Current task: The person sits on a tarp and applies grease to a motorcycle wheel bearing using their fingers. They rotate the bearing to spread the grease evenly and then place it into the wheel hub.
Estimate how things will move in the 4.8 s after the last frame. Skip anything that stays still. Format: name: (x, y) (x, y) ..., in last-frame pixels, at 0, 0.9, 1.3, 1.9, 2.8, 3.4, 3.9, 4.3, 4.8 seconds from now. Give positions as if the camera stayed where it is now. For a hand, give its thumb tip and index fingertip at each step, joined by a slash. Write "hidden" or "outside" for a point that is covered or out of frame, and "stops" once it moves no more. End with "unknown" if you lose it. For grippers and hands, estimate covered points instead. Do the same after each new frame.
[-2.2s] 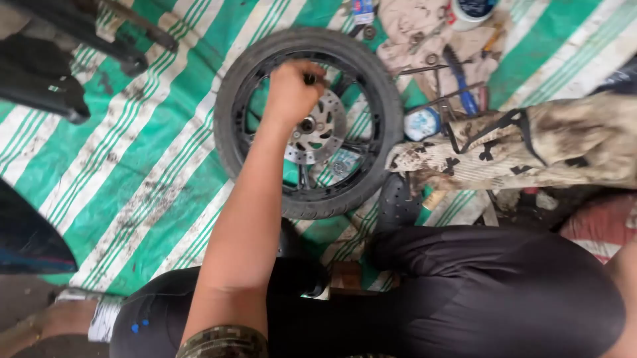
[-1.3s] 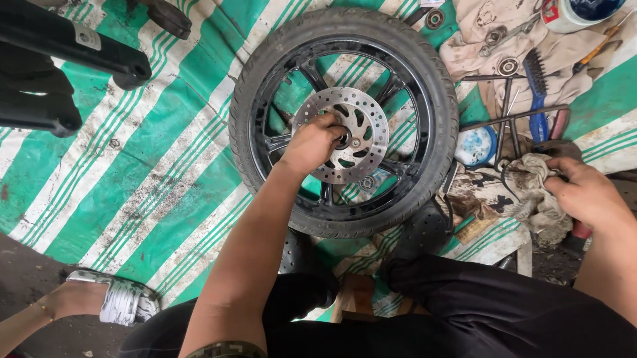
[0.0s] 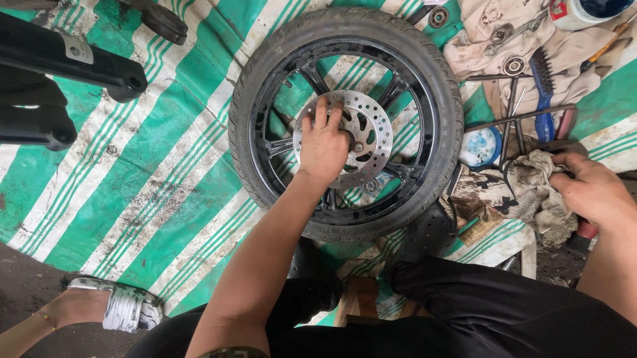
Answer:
left hand: (341, 138)/(337, 140) (341, 145)/(341, 142) (342, 152)/(337, 140) (343, 150)/(339, 143) (347, 139)/(340, 141) (339, 148)/(338, 143) (348, 142)/(343, 140) (349, 149)/(344, 144) (338, 138)/(339, 138)

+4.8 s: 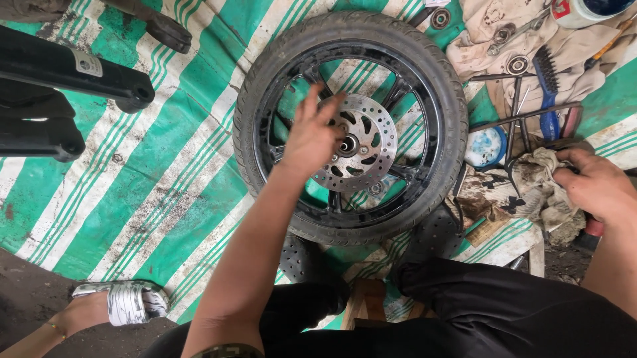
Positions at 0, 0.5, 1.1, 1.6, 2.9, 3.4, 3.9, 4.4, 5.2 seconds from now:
dirty patterned rag: (524, 193) (523, 193) (523, 193) (525, 194) (551, 216) (563, 212) (584, 196) stops
left hand: (337, 138)/(337, 138) (349, 142)/(342, 143) (336, 121)/(336, 117) (297, 97)/(299, 86) (259, 150)/(228, 133) (361, 143)/(323, 109) (378, 170)/(336, 125) (365, 161)/(336, 124) (382, 190)/(368, 184)
right hand: (562, 176)/(561, 162) (562, 179)/(558, 166) (560, 177)/(558, 163) (564, 176)/(561, 163) (586, 211)/(585, 192) (577, 180)/(586, 162) (541, 101)/(548, 88) (472, 130)/(472, 129) (457, 185)/(459, 180)

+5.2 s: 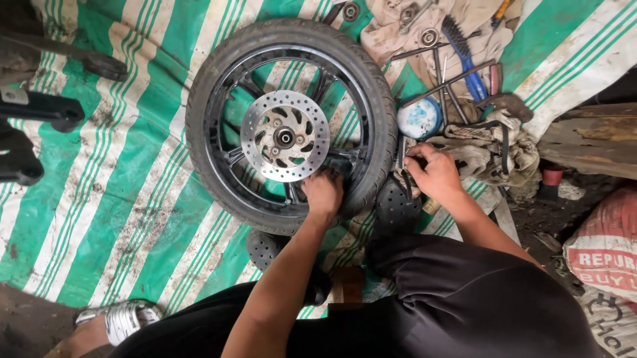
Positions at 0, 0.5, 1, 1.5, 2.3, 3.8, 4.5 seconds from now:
open steel ball bearing: hidden hidden (383, 169) (378, 114) (402, 133) (386, 92) (402, 76)
small clear plastic bag: hidden hidden (384, 157) (380, 97) (413, 122) (394, 86) (427, 78)
yellow-handled pick tool: (502, 10) (502, 10) outside (524, 26) (436, 148) (439, 90) (482, 87)
left hand: (344, 179)/(333, 176) (333, 187)/(329, 177) (375, 156)/(380, 149) (371, 90)/(374, 89) (397, 111)/(412, 115) (385, 77)/(392, 82) (364, 56)/(386, 65)
right hand: (409, 161)/(410, 155) (451, 119)/(462, 102) (502, 9)/(503, 4) (500, 63)/(506, 41) (431, 138)/(427, 151) (392, 94)/(400, 89) (431, 79)/(437, 64)

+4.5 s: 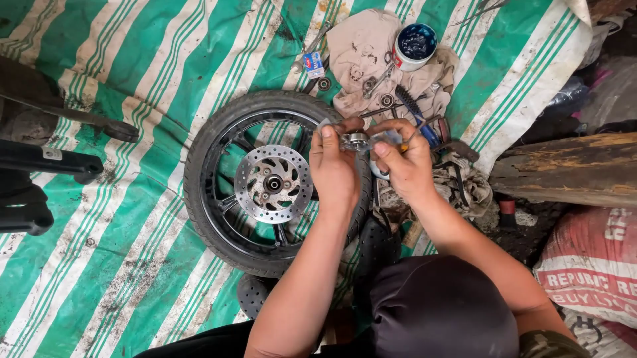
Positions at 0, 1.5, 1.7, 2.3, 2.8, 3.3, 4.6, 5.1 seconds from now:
open steel ball bearing: (355, 140) (393, 155) (390, 163) (338, 157) (329, 149) (343, 134) (274, 261) (285, 255)
small clear plastic bag: (370, 142) (391, 105) stops
yellow-handled pick tool: (400, 148) (426, 157) (425, 157) (443, 128) (447, 121) (447, 121) hidden hidden
left hand: (323, 128)/(340, 133) (394, 176)/(391, 136) (393, 176)/(393, 141) (339, 158)/(335, 146) (321, 153)/(331, 141) (334, 141)/(344, 123) (262, 286)/(258, 228) (278, 283)/(274, 221)
right hand: (377, 142)/(380, 131) (397, 151)/(398, 150) (398, 158)/(398, 153) (445, 123)/(455, 108) (430, 73)/(417, 52) (424, 82)/(419, 59) (350, 338)/(312, 284) (350, 299)/(321, 258)

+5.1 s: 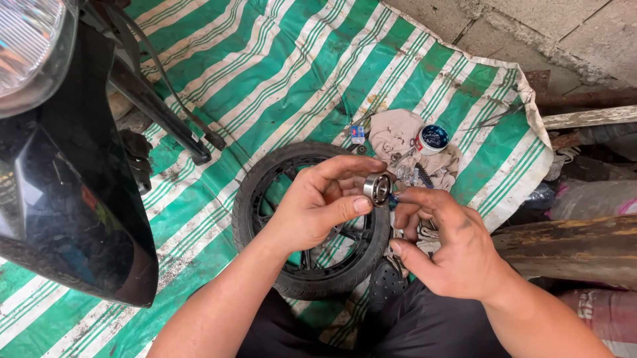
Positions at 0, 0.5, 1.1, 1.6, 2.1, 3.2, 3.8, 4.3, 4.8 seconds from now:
open steel ball bearing: (377, 189) (381, 187) (378, 181) (380, 183) (378, 186) (377, 191) (362, 174) (366, 180) (361, 176)
left hand: (366, 208)/(376, 166) (371, 207)/(380, 164) (360, 186)/(376, 158) (360, 186)/(379, 162) (361, 191)/(373, 162) (366, 213)/(374, 167) (360, 200)/(354, 153) (367, 208)/(351, 166) (360, 199)/(347, 160)
right hand: (400, 246)/(403, 192) (396, 223)/(399, 195) (439, 252)/(416, 180) (420, 250)/(405, 180) (395, 221)/(395, 184) (400, 226)/(390, 188) (390, 243)/(389, 185) (369, 240)/(377, 178) (386, 236)/(377, 197)

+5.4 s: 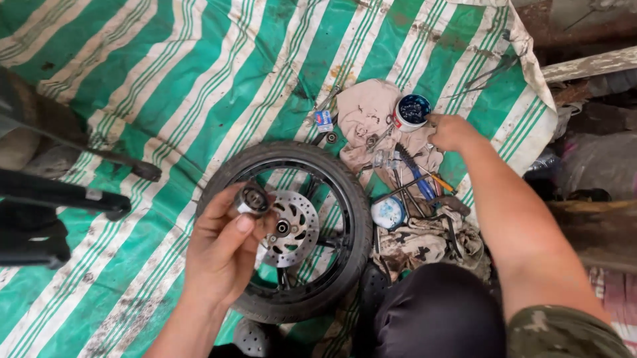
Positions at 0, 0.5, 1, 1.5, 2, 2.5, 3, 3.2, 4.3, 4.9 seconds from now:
open steel ball bearing: (253, 200) (248, 188) (245, 190) (309, 224) (354, 307) (347, 302) (347, 299) (337, 291) (332, 308) (331, 322)
left hand: (246, 220)/(247, 186) (253, 216)/(234, 176) (235, 206)/(230, 173) (312, 253)/(283, 213) (356, 336)/(328, 298) (358, 341)/(325, 281) (355, 338)/(325, 277) (348, 327)/(316, 273) (340, 310)/(313, 307) (341, 321)/(309, 326)
right hand: (434, 138)/(428, 116) (411, 140)/(416, 135) (426, 126)/(420, 119) (463, 220)/(417, 159) outside/(409, 324) (398, 355)/(375, 289) (389, 299)/(368, 287) (404, 298)/(365, 306) (388, 324)/(368, 300) (369, 310)/(345, 296)

